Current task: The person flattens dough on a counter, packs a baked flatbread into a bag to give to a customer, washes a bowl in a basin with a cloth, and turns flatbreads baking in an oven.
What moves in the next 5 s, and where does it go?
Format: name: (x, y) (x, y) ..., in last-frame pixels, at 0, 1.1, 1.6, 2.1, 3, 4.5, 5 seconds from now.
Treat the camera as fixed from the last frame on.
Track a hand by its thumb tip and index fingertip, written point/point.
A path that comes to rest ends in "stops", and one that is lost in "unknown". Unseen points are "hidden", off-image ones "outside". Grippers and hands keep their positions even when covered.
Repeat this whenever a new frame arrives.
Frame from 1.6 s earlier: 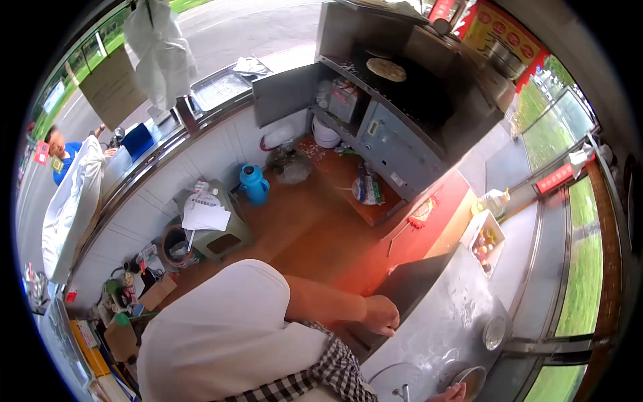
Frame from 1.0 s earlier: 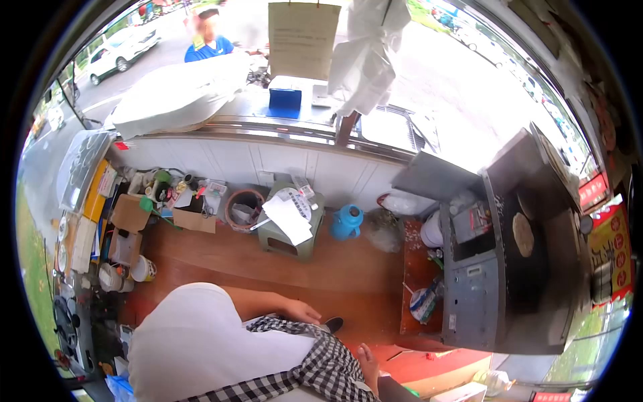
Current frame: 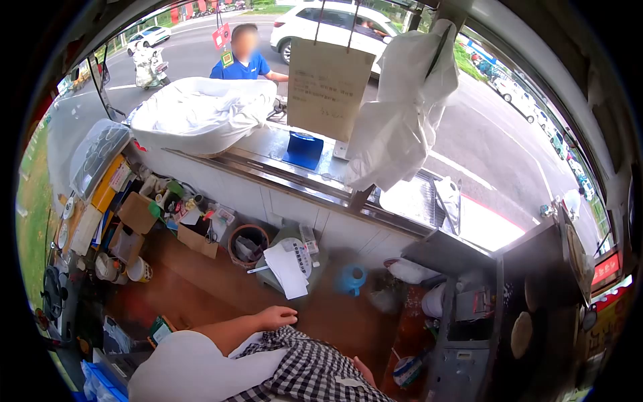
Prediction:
clear plastic bag: hidden hidden (375, 158) (374, 169) (315, 267) (473, 311) (462, 314)
left hand: (293, 321)/(293, 316) (308, 291)/(300, 297) (364, 159)/(358, 145) (361, 166)/(359, 168) (307, 263)/(303, 251) (479, 296)/(474, 297) (476, 296)/(471, 298)
right hand: (359, 357)/(346, 358) (362, 303)/(360, 314) (391, 279)/(393, 278) (388, 276)/(388, 274) (332, 241)/(336, 229) (488, 315)/(494, 314) (477, 303)/(476, 306)

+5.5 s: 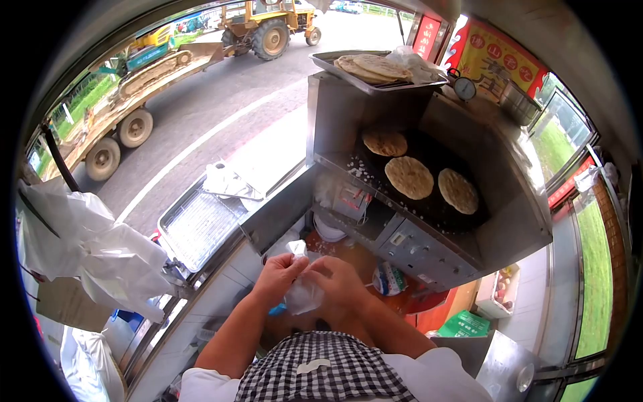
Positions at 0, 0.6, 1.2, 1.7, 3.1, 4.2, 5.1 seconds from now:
clear plastic bag: (302, 285) (290, 250) (307, 279) (313, 231) (409, 77) (397, 66) (444, 59)
pair of baked flatbreads: (373, 68) (373, 68) (373, 68) (373, 68) (367, 70) (359, 64) (406, 45)
left hand: (304, 258)/(304, 269) (237, 229)/(246, 235) (263, 271)/(260, 267) (243, 201)/(260, 209) (284, 267)/(287, 272) (292, 279)/(290, 283) (299, 266)/(294, 269)
right hand: (307, 276)/(310, 268) (340, 261)/(349, 247) (335, 269)/(330, 266) (375, 211)/(355, 211) (403, 74)/(406, 75) (388, 68)/(389, 61) (442, 48)/(449, 38)

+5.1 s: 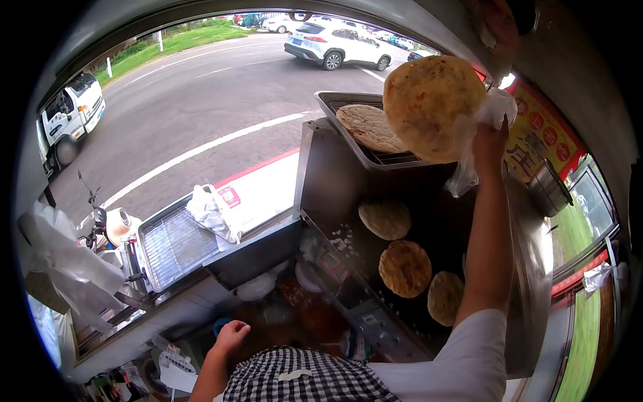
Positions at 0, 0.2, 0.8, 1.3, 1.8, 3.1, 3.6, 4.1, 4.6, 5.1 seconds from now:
clear plastic bag: (479, 136) (480, 147) (488, 181) (396, 292) (222, 331) outside outside hidden hidden (38, 291)
pair of baked flatbreads: (433, 108) (434, 120) (433, 132) (378, 208) (223, 285) outside outside hidden hidden (40, 290)
left hand: (248, 328)/(245, 328) (251, 326)/(248, 326) (265, 302)/(267, 299) (314, 301)/(326, 308) (131, 280)/(142, 283) outside unknown
right hand: (481, 120)/(494, 107) (481, 130)/(492, 118) (483, 156)/(493, 143) (409, 257)/(409, 234) (273, 324)/(284, 297) outside/(116, 401) unknown

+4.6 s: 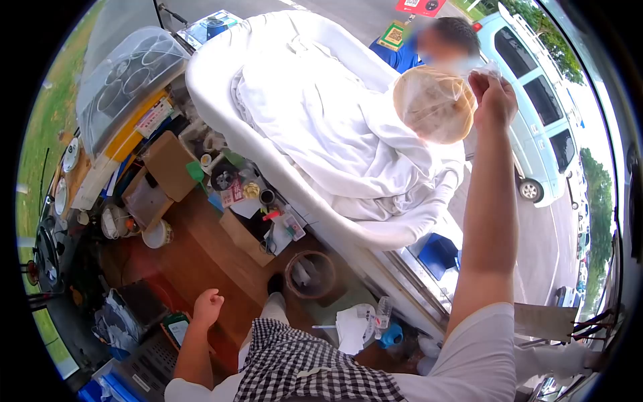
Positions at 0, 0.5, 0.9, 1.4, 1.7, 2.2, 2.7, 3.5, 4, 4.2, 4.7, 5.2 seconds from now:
clear plastic bag: (440, 100) (414, 99) (431, 106) (427, 102) (427, 102) (427, 102) hidden hidden hidden hidden hidden hidden
pair of baked flatbreads: (434, 104) (414, 103) (424, 105) (421, 104) (421, 104) (421, 104) hidden hidden hidden hidden hidden hidden
left hand: (221, 300)/(216, 292) (207, 327)/(206, 326) (203, 317)/(201, 314) (206, 313)/(204, 310) (213, 309)/(211, 306) (247, 343)/(245, 342) (278, 355)/(274, 354) (266, 341)/(262, 339) (274, 339)/(270, 337) (271, 338)/(267, 337) (284, 351)/(281, 352) (331, 376)/(327, 377)
right hand: (491, 73)/(490, 74) (452, 88)/(449, 91) (477, 109)/(474, 111) (470, 120)/(472, 123) (495, 183)/(493, 177) (422, 345)/(418, 338) (407, 397)/(405, 394) (375, 401)/(373, 397) outside/(366, 401) outside outside outside

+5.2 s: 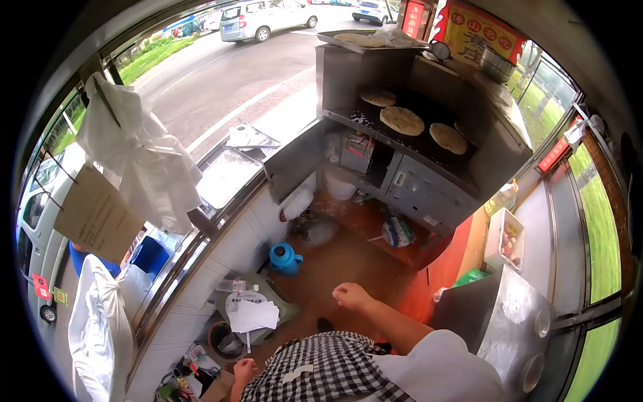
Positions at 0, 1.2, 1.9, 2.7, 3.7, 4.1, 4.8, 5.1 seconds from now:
round browned flatbread: (378, 97) (378, 97) (378, 97) (378, 97) (396, 111) (393, 119) (394, 117) (401, 118)
left hand: (251, 359)/(254, 363) (246, 344)/(247, 346) (283, 313)/(282, 314) (304, 292)/(301, 295) (399, 113)/(392, 108) (404, 117)/(393, 105) (406, 117)/(403, 115) (411, 123)/(415, 116)
right hand: (333, 293)/(334, 294) (384, 334)/(383, 340) (411, 301)/(410, 304) (421, 293)/(420, 298) (425, 276)/(425, 278) (445, 254)/(444, 256) (433, 245)/(430, 248) (429, 246)/(426, 249)

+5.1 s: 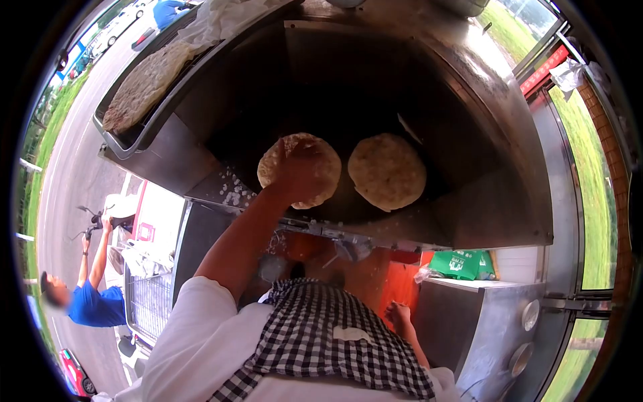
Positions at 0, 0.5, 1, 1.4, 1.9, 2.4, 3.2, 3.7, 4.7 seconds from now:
round browned flatbread: (299, 171) (317, 177) (325, 178) (340, 185) (340, 185) (340, 185) (340, 185) hidden hidden
left hand: (318, 183)/(324, 159) (322, 189)/(323, 159) (321, 179)/(327, 154) (291, 170)/(298, 156) (292, 202)/(297, 186) (273, 287)/(270, 272) (252, 379)/(246, 373) outside outside
right hand: (392, 301)/(389, 303) (390, 303)/(388, 306) (391, 304)/(390, 307) (391, 310)/(391, 314) (394, 303)/(392, 306) (390, 290)/(391, 295) (330, 296)/(332, 299) (282, 286)/(286, 285) (288, 387)/(290, 385)

